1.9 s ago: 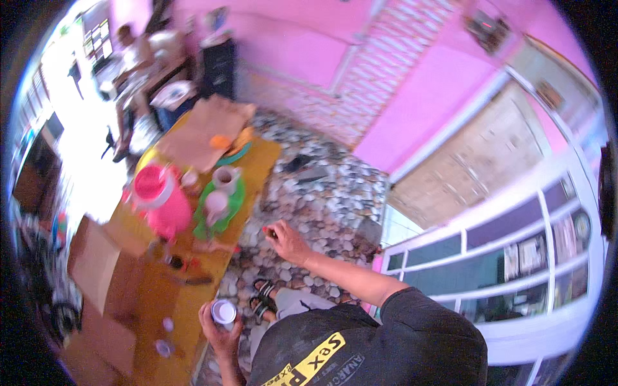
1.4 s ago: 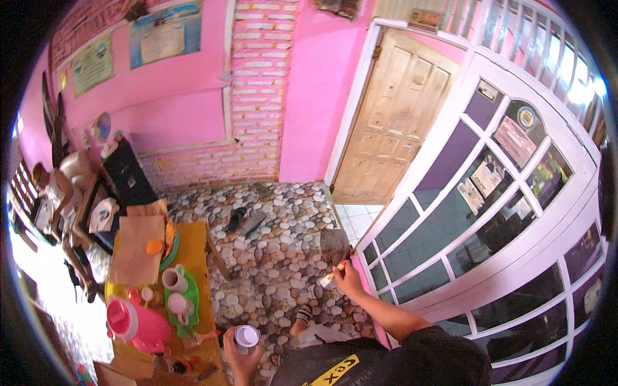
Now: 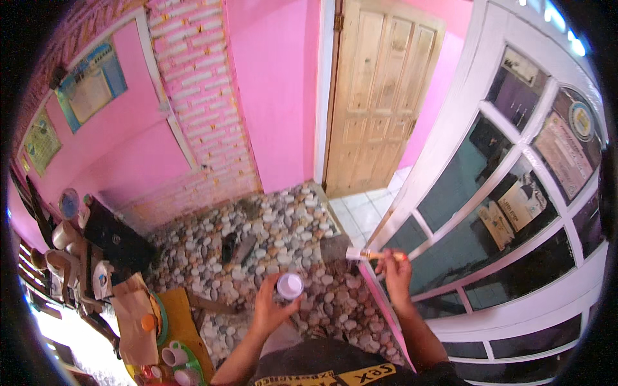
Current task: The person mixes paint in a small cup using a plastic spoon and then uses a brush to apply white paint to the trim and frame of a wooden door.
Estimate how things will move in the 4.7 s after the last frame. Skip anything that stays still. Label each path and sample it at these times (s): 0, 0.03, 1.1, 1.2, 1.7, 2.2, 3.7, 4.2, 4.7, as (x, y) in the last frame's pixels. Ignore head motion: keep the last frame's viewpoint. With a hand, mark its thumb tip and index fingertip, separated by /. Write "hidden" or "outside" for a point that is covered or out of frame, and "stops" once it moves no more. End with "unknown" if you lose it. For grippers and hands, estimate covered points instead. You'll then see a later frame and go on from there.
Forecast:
small paint can: (289, 286) (293, 282) (280, 167) (281, 163) (293, 133) (301, 117) (298, 80) (295, 86) (292, 89)
wooden paintbrush with red tip: (375, 255) (379, 251) (291, 140) (291, 137) (302, 108) (316, 93) (341, 23) outside (335, 0)
left hand: (301, 298)/(283, 276) (302, 295)/(285, 272) (283, 178)/(278, 157) (284, 174)/(278, 153) (296, 142)/(289, 126) (305, 123)/(297, 112) (301, 84)/(297, 77) (299, 89)/(294, 84) (297, 92)/(292, 87)
right hand: (389, 252)/(386, 253) (392, 249)/(389, 250) (294, 135)/(297, 135) (293, 131)/(296, 132) (301, 104)/(304, 105) (319, 88)/(320, 91) (349, 20)/(347, 23) outside outside

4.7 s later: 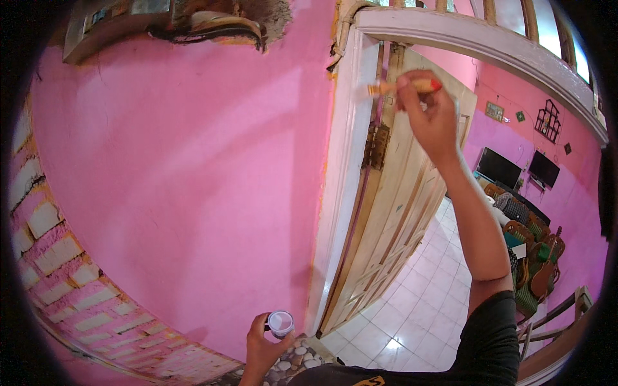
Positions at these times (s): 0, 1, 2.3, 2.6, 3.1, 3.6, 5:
small paint can: (280, 324) (281, 327) (280, 330) (281, 331) (284, 331) (284, 332) (298, 319)
wooden paintbrush with red tip: (398, 88) (400, 44) (368, 193) (389, 124) (370, 194) (379, 158) (379, 226)
left hand: (293, 332)/(276, 317) (294, 335)/(277, 320) (293, 338)/(275, 323) (293, 339)/(275, 323) (295, 339)/(278, 323) (296, 339)/(278, 323) (309, 329)/(290, 310)
right hand: (399, 84)/(399, 84) (399, 44)/(400, 44) (368, 194)/(371, 187) (389, 136)/(391, 127) (368, 195)/(370, 188) (378, 170)/(380, 155) (383, 230)/(382, 222)

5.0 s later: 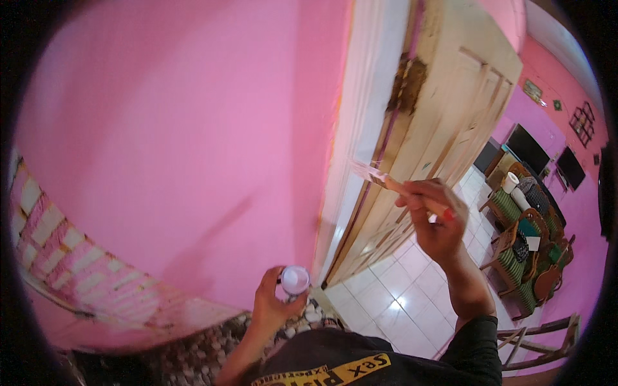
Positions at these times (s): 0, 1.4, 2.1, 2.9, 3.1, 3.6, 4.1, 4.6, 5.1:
small paint can: (295, 281) (314, 293) (321, 272) (313, 279) (311, 281) (312, 283) stops
wooden paintbrush with red tip: (402, 189) (349, 279) (374, 244) (435, 100) (434, 122) (445, 110) (444, 101) (430, 122) (423, 133)
left hand: (305, 293)/(287, 270) (323, 306)/(308, 280) (331, 285)/(315, 261) (325, 289)/(308, 268) (323, 291)/(305, 271) stops
right hand: (406, 195)/(407, 185) (365, 268)/(358, 273) (396, 235)/(386, 237) (448, 105)/(440, 98) (442, 125)/(436, 113) (444, 121)/(439, 104) (445, 110)/(438, 91) (430, 129)/(418, 112) (430, 139)/(419, 124)

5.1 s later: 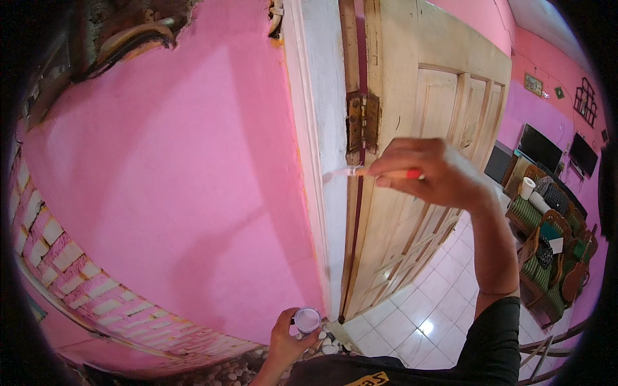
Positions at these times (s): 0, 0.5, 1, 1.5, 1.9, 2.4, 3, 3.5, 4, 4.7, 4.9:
small paint can: (307, 320) (309, 318) (315, 315) (315, 312) (321, 309) (317, 299) (315, 300) (314, 300) (321, 284) (316, 288) (312, 297)
wooden paintbrush with red tip: (377, 173) (384, 159) (407, 19) (393, 138) (390, 14) (387, 220) (326, 281) (346, 274) (362, 266) (404, 104) (396, 42)
left hand: (319, 329)/(301, 310) (321, 326)/(303, 307) (325, 323)/(307, 305) (328, 321)/(310, 303) (335, 317)/(313, 298) (328, 312)/(310, 288) (324, 314)/(310, 285) (325, 312)/(310, 285) (331, 298)/(316, 271) (329, 301)/(314, 280) (327, 309)/(311, 287)
right hand: (384, 178)/(371, 164) (386, 162)/(381, 150) (403, 31)/(399, 15) (395, 151)/(382, 127) (392, 32)/(388, 8) (405, 212)/(400, 202) (324, 283)/(330, 278) (358, 258)/(357, 261) (383, 248)/(376, 257) (427, 85)/(422, 98) (405, 20)/(406, 37)

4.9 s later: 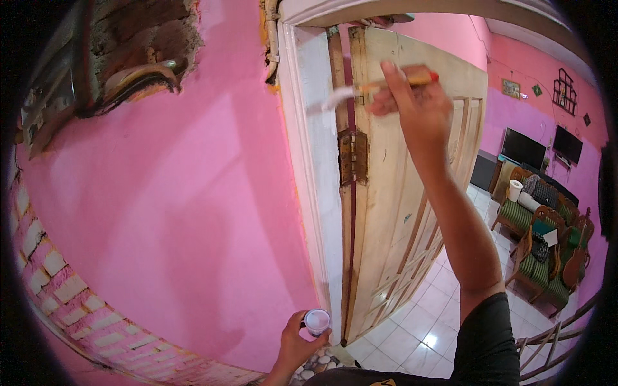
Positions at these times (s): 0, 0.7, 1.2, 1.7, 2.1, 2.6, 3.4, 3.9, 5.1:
small paint can: (316, 322) (309, 331) (306, 335) (303, 336) (303, 338) (302, 338) (299, 340) (301, 342) (299, 348)
wooden paintbrush with red tip: (380, 86) (381, 49) (390, 91) (383, 62) (382, 64) (364, 53) (365, 206) (384, 99) (365, 240)
left hand: (331, 331)/(314, 313) (322, 339)/(306, 324) (320, 341)/(301, 324) (317, 342)/(299, 326) (316, 343)/(299, 327) (314, 344)/(297, 327) (313, 347)/(296, 330) (315, 349)/(297, 333) (314, 355)/(296, 339)
right hand: (388, 65)/(389, 80) (381, 35)/(384, 50) (400, 85)/(401, 95) (397, 55)/(396, 71) (393, 54)/(391, 72) (372, 47)/(374, 64) (371, 204)/(376, 207) (383, 94)/(387, 109) (368, 239)/(374, 243)

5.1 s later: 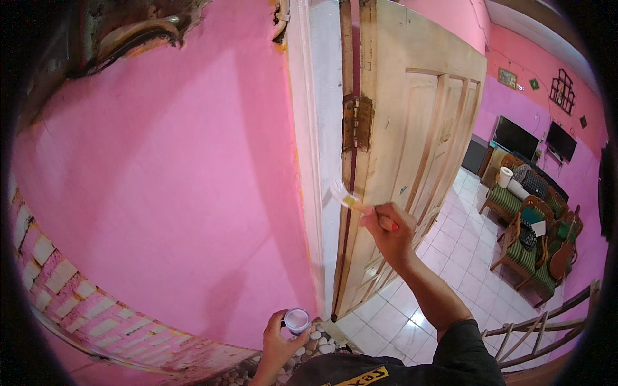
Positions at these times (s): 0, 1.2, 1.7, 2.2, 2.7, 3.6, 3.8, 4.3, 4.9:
small paint can: (295, 322) (300, 321) (295, 325) (287, 327) (281, 330) (330, 333) (345, 339) (371, 362) outside
wooden paintbrush with red tip: (365, 208) (364, 108) (349, 243) (351, 271) (343, 304) (383, 328) (402, 341) outside outside
left hand: (310, 329)/(292, 313) (313, 329)/(294, 311) (305, 333)/(288, 315) (298, 336)/(281, 319) (290, 343)/(275, 322) (336, 347)/(329, 325) (351, 352)/(350, 332) (366, 377)/(378, 355) outside
right hand: (368, 207)/(374, 211) (366, 103)/(371, 109) (351, 250)/(357, 248) (355, 275)/(359, 267) (353, 310)/(351, 306) (394, 332)/(390, 324) (413, 346)/(411, 336) outside unknown

